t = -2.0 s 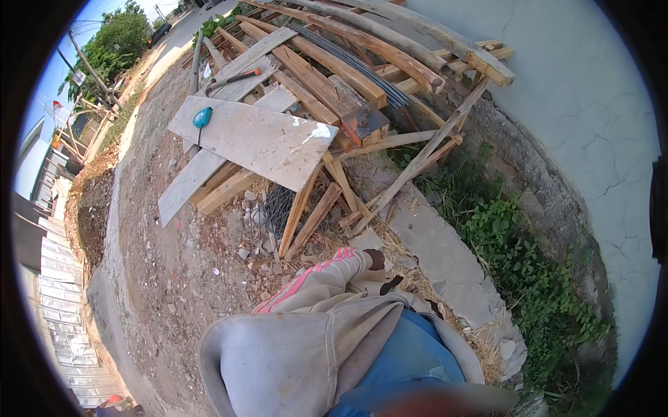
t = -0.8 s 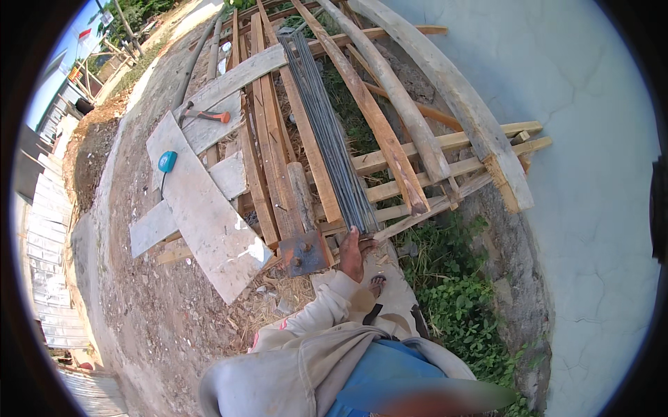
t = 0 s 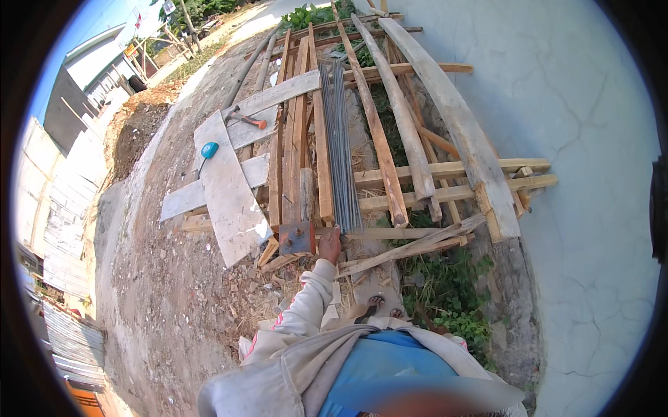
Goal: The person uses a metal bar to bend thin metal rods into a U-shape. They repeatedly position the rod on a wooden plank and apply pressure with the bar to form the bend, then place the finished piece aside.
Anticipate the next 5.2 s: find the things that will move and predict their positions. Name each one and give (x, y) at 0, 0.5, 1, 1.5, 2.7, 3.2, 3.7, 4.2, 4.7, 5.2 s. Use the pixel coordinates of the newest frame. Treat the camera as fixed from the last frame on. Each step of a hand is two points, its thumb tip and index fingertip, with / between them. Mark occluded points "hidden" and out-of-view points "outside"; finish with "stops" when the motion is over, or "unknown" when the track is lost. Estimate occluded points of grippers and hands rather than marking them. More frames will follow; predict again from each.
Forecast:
thin gray metal rod: hidden (333, 175) (335, 174) (340, 174) (297, 248) (298, 260) (295, 266) (295, 269) (295, 265) (294, 257)
left hand: (335, 226)/(340, 235) (341, 256)/(346, 264) (338, 248)/(343, 251) (347, 251)/(350, 260) (311, 359)/(316, 366) (312, 378)/(316, 384) (317, 379)/(318, 379) (318, 371)/(322, 373) (308, 369)/(311, 370) (288, 366)/(292, 364)
right hand: (427, 320)/(433, 326) (428, 322)/(435, 328) (428, 326)/(434, 331) (428, 330)/(434, 334) (427, 325)/(436, 325) (430, 337)/(438, 335) (431, 330)/(439, 327) (433, 330)/(441, 326) (433, 333)/(441, 329) (426, 335)/(435, 332)

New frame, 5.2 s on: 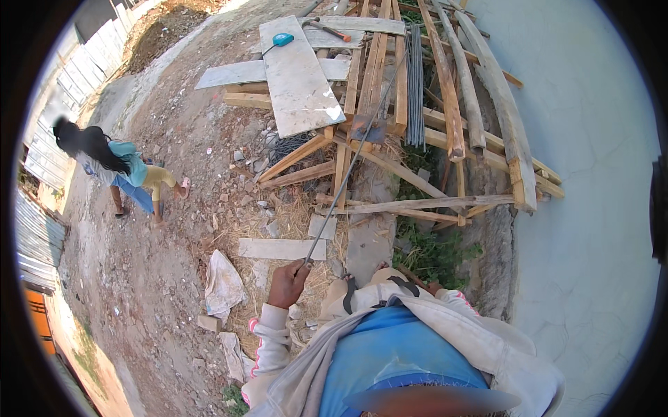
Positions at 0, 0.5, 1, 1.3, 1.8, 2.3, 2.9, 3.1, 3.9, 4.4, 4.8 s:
thin gray metal rod: (360, 148) (362, 142) (359, 149) (360, 149) (358, 153) (356, 154) (359, 159) (355, 168) (337, 193) (330, 199) (333, 203)
rusty metal bending bar: (413, 277) (413, 283) (410, 281) (412, 280) (413, 277) (415, 280) (412, 257) (410, 243) (410, 243) (408, 243) (413, 238)
left hand: (308, 267)/(309, 268) (299, 266)/(301, 264) (303, 278)/(304, 274) (304, 282)/(306, 278) (302, 281)/(303, 281) (292, 278)/(292, 280) (312, 299)/(314, 300) (324, 311)/(326, 317) (320, 317)/(322, 330) (317, 311)/(320, 328) (310, 319)/(312, 339)
right hand: (418, 290)/(424, 291) (412, 292)/(419, 294) (413, 292)/(420, 293) (414, 291)/(421, 292) (417, 291)/(425, 290) (418, 293)/(425, 294) (416, 268)/(424, 270) (417, 253)/(424, 255) (414, 249)/(417, 249) (413, 249)/(418, 250) (414, 239)/(418, 240)

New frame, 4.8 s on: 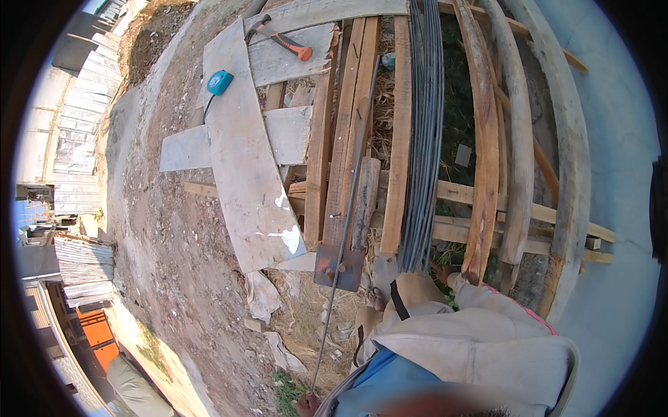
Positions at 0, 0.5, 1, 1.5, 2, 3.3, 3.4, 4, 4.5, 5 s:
thin gray metal rod: (339, 261) (352, 245) (358, 236) (338, 270) (333, 278) (324, 297) (329, 289) (320, 307) stops
rusty metal bending bar: (435, 271) (437, 266) (440, 284) (396, 308) (384, 285) (372, 302) (371, 310) (397, 317) (386, 307) (388, 301)
left hand: (310, 387)/(313, 399) (284, 377)/(283, 389) (287, 372)/(285, 383) (287, 372)/(286, 377) (288, 372)/(287, 375) (289, 367)/(290, 366) (289, 364)/(290, 363) (287, 364)/(289, 363) (289, 370)/(295, 370) (289, 371)/(295, 373)
right hand: (436, 275)/(441, 272) (442, 280)/(449, 277) (451, 307)/(458, 304) (412, 348)/(420, 337) (407, 325)/(419, 305) (387, 333)/(400, 325) (387, 342)/(398, 336) (411, 353)/(423, 342) (405, 350)/(417, 347) (406, 348)/(418, 342)

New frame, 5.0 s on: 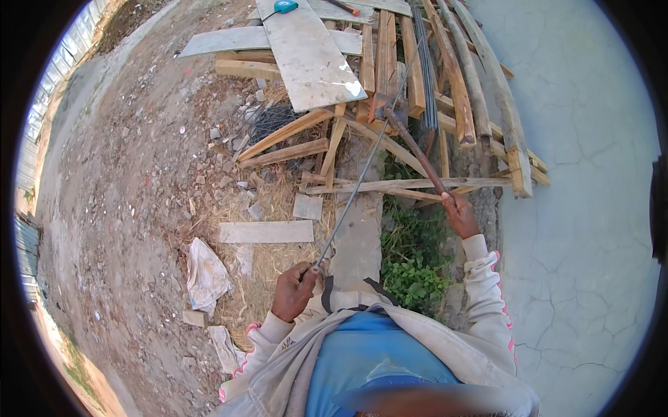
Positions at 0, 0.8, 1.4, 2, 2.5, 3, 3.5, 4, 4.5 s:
thin gray metal rod: (385, 125) (384, 130) (385, 138) (363, 120) (345, 108) (345, 112) (335, 110) (327, 85) (334, 82)
rusty metal bending bar: (420, 154) (430, 171) (436, 186) (417, 213) (405, 214) (399, 214) (388, 219) (342, 207) (336, 206)
left hand: (316, 269)/(319, 278) (313, 264)/(315, 270) (306, 275)/(298, 270) (226, 208)/(225, 202) (217, 172)/(220, 164) (215, 174)/(219, 166) (213, 146)/(216, 140) (233, 85)/(241, 81) (237, 82)/(245, 77)
right hand: (445, 193)/(446, 203) (466, 233)/(465, 247) (473, 263)/(473, 265) (416, 308)/(416, 321) (383, 317)/(384, 331) (378, 308)/(380, 318) (357, 313)/(359, 329) (265, 281)/(265, 301) (256, 273)/(254, 296)

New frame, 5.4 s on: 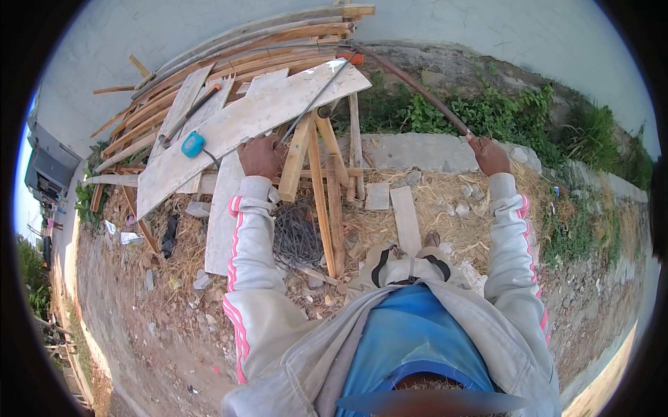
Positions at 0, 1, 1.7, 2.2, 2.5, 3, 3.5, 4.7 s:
thin gray metal rod: (351, 56) (357, 47) (353, 53) (336, 63) (356, 46) (355, 53) outside (316, 37)
rusty metal bending bar: (420, 89) (420, 96) (425, 101) (413, 109) (415, 98) (395, 39) outside (371, 21)
left hand: (280, 145)/(274, 144) (282, 162)/(275, 159) (263, 147)/(256, 150) (264, 180)/(257, 181) (282, 162)/(275, 161) (307, 136)/(300, 141) (256, 107)/(265, 122) (328, 151)/(330, 161)
right hand: (469, 136)/(479, 148) (471, 149)/(479, 166) (457, 147)/(458, 164) (458, 165)/(464, 174) (465, 160)/(474, 168) (419, 81)/(429, 87) (384, 23)/(387, 30) (410, 47)/(413, 50)

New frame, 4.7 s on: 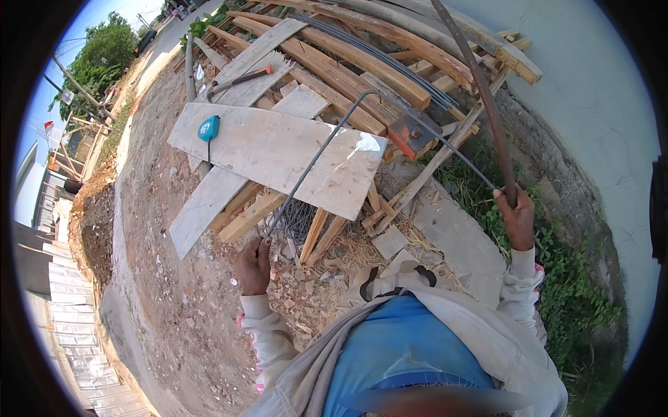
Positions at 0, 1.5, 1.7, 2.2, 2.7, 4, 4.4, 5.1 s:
thin gray metal rod: (369, 92) (401, 107) (395, 99) (397, 99) (396, 102) (395, 102) (395, 100) (399, 98)
rusty metal bending bar: (490, 107) (495, 154) (483, 144) (492, 151) (506, 180) (505, 163) (507, 166) (523, 165)
left hand: (266, 241)/(263, 248) (262, 178)/(258, 177) (277, 168)/(272, 159) (371, 111)/(372, 103) (369, 111)/(370, 103) (369, 110)/(369, 103) (370, 110)/(371, 102) (373, 106)/(375, 99)
right hand: (498, 191)/(502, 194) (480, 239)/(483, 248) (472, 222)/(476, 230) (479, 228)/(481, 233) (534, 242)/(542, 251) (542, 173)/(548, 168) (545, 179)/(549, 172) (571, 191)/(576, 186)

